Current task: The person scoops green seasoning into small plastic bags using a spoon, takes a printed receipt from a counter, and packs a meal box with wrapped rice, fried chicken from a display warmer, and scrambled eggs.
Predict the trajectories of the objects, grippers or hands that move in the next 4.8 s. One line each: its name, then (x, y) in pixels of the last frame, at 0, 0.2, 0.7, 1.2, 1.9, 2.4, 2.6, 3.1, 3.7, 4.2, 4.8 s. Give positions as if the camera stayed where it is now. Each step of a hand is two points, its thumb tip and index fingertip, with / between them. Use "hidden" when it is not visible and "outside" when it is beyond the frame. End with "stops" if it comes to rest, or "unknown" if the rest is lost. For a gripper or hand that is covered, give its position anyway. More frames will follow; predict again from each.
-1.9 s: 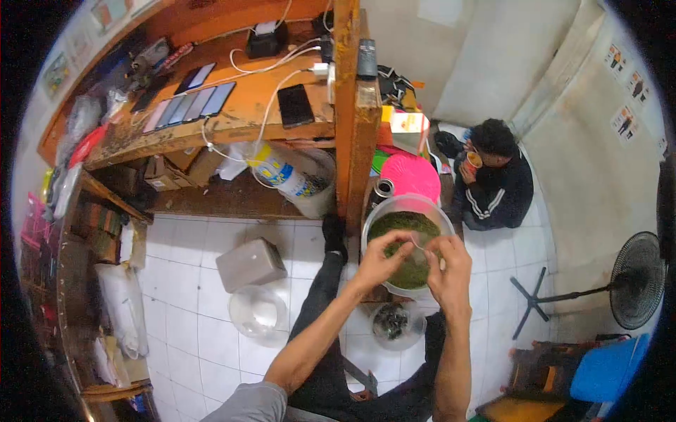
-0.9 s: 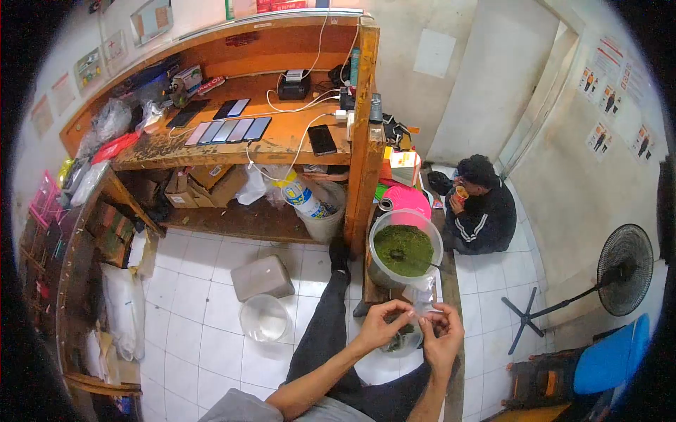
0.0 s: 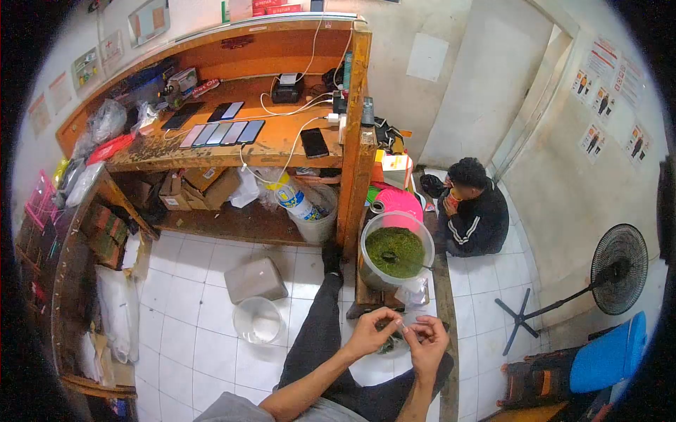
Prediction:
small clear plastic bag: (405, 326) (405, 326) (392, 334) hidden hidden hidden hidden hidden hidden hidden hidden
long printed receipt: (287, 79) (287, 79) (287, 79) (287, 79) (287, 79) (287, 79) (287, 79) hidden hidden (313, 85) (303, 82)
left hand: (400, 322)/(400, 320) (401, 324)/(400, 324) (383, 328)/(382, 322) (270, 353)/(267, 348) (251, 318)/(265, 318) (190, 335)/(203, 339) (201, 313)/(209, 318) (274, 316)/(288, 328) (240, 286)/(244, 293) (259, 287)/(264, 291) (196, 212)/(197, 222)
right hand: (405, 330)/(417, 319) (404, 328)/(418, 318) (406, 339)/(408, 337) (373, 376)/(380, 369) (386, 376)/(401, 375) (268, 111)/(272, 111) (277, 81)/(278, 79) (252, 78)/(253, 78) (271, 78)/(273, 81) (293, 90)/(295, 92) (293, 83)/(288, 84)

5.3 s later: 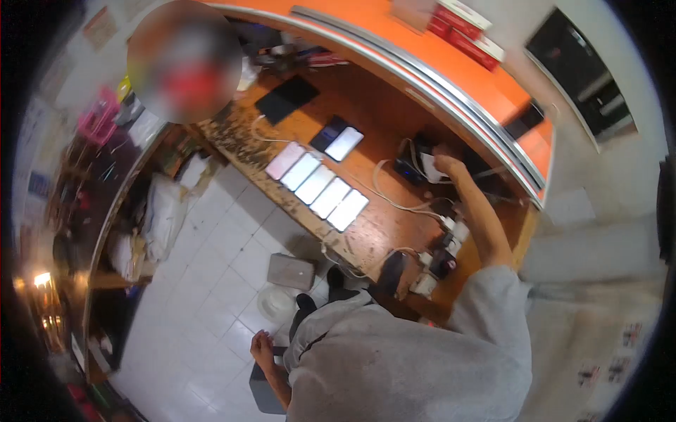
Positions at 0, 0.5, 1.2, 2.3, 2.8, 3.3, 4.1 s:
long printed receipt: (431, 167) (331, 197) (221, 301) (244, 281) (265, 260) (184, 298) (120, 376)
short receipt slip: hidden hidden hidden hidden hidden (284, 262) (141, 380)
left hand: (261, 334)/(261, 331) (259, 285)/(246, 272) (193, 319)/(195, 316) (229, 273)/(226, 271) (239, 258)/(238, 259) (172, 301)/(175, 293) (109, 384)/(105, 376)
right hand: (438, 165)/(436, 157) (329, 200)/(323, 188) (216, 291)/(209, 266) (228, 272)/(215, 263) (263, 225)/(255, 211) (253, 262)/(238, 234) (126, 373)/(129, 369)

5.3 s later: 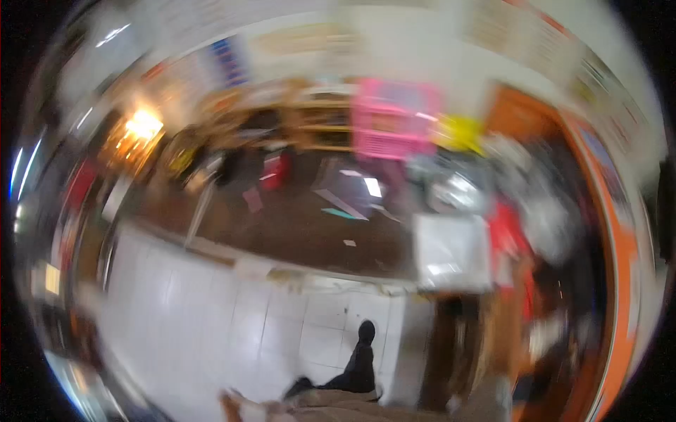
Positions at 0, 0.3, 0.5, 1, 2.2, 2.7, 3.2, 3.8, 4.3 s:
long printed receipt: (251, 409) (247, 414) (261, 421) (151, 378) (73, 274) (58, 231) (58, 233) (63, 238) (69, 269)
left hand: (219, 386)/(226, 382) (218, 412)/(223, 407) (235, 421)/(238, 417) (140, 380)/(141, 373) (68, 276)/(70, 274) (53, 228)/(54, 223) (53, 231)/(54, 226) (59, 236)/(60, 232) (66, 269)/(67, 271)
right hand: (489, 277)/(495, 272) (407, 243)/(410, 236) (281, 305)/(277, 299) (144, 339)/(142, 331) (75, 269)/(77, 271) (65, 235)/(66, 235) (65, 232)/(66, 232) (69, 238)/(70, 238) (65, 232)/(66, 232)

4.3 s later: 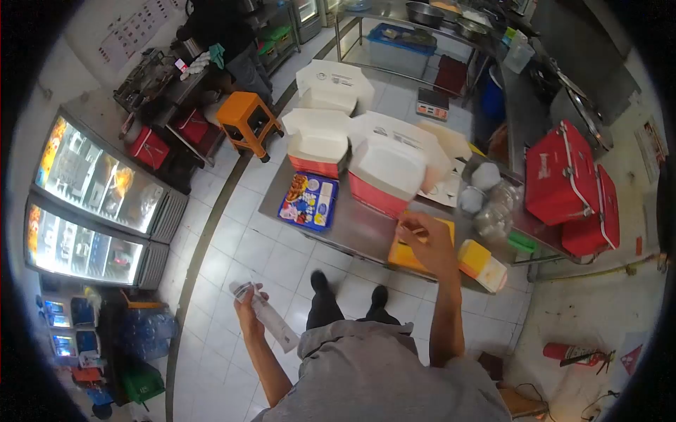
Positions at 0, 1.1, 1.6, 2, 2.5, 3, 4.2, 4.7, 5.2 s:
long printed receipt: (268, 319) hidden hidden (377, 421) outside outside outside (598, 326) (618, 285)
red and white paper meal box: (317, 143) (321, 128) outside outside outside hidden hidden hidden hidden
left hand: (253, 282)/(253, 279) (307, 170)/(308, 149) (371, 286)/(394, 266) outside/(418, 419) outside outside outside (596, 348)/(605, 344) (620, 298)/(628, 293)
right hand: (398, 229)/(398, 218) (292, 130)/(297, 131) (357, 375)/(353, 375) outside outside outside outside/(552, 412) (599, 320)/(603, 312) (618, 289)/(621, 287)

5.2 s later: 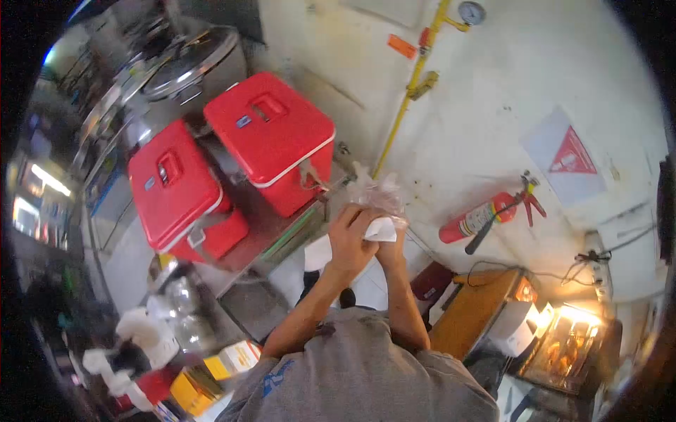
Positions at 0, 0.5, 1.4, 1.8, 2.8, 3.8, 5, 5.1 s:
long printed receipt: (327, 249) (323, 212) (241, 195) (232, 178) (225, 192) outside outside outside
red cooler lid: (269, 123) (269, 123) (265, 123) (261, 116) (316, 82) hidden hidden hidden
wrapped rice portion: hidden hidden hidden hidden (250, 141) outside outside outside
left hand: (375, 236)/(382, 213) (392, 230)/(405, 207) (242, 175)/(242, 173) (236, 169)/(234, 160) (262, 159)/(251, 135) outside outside outside
right hand: (362, 219)/(368, 204) (376, 204)/(384, 177) (315, 141)/(332, 116) (270, 153)/(274, 101) (354, 117)/(372, 109) outside outside outside

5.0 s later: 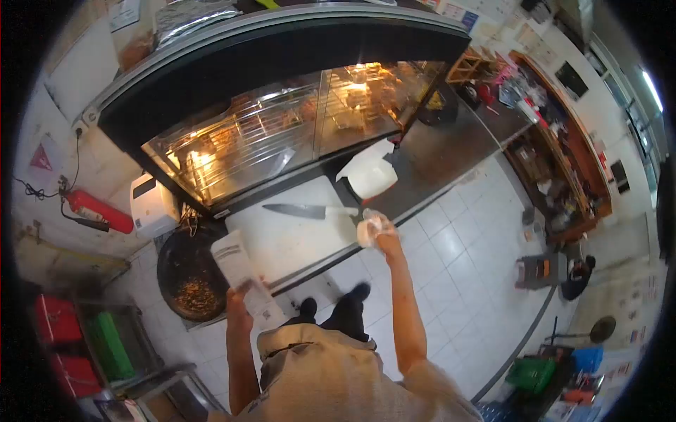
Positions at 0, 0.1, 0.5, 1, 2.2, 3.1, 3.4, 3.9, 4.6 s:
long printed receipt: (245, 279) (249, 274) (281, 221) (275, 136) (196, 359) (225, 383) (226, 379) (221, 376) (229, 381)
wrapped rice portion: (371, 229) (374, 197) (378, 172) (368, 182) (368, 182) (368, 182) (368, 182) (368, 182) hidden
sliding glass warmer door: (243, 137) (243, 137) (243, 137) (254, 137) (322, 115) stops
fried chicken piece: hidden hidden hidden hidden (207, 194) (190, 231) (190, 286) (195, 287) (195, 287)
left hand: (251, 284)/(257, 276) (255, 276)/(258, 268) (285, 231)/(277, 223) (271, 144)/(267, 138) (196, 353)/(200, 346) (221, 379)/(224, 376) (223, 377)/(226, 373) (218, 375)/(221, 369) (226, 378)/(229, 375)
right hand: (370, 224)/(373, 218) (370, 191)/(374, 185) (368, 166)/(371, 164) (422, 159)/(397, 154) (204, 204)/(204, 184) (186, 238)/(186, 238) (195, 288)/(180, 286) (201, 261)/(197, 255) (192, 280)/(167, 279)

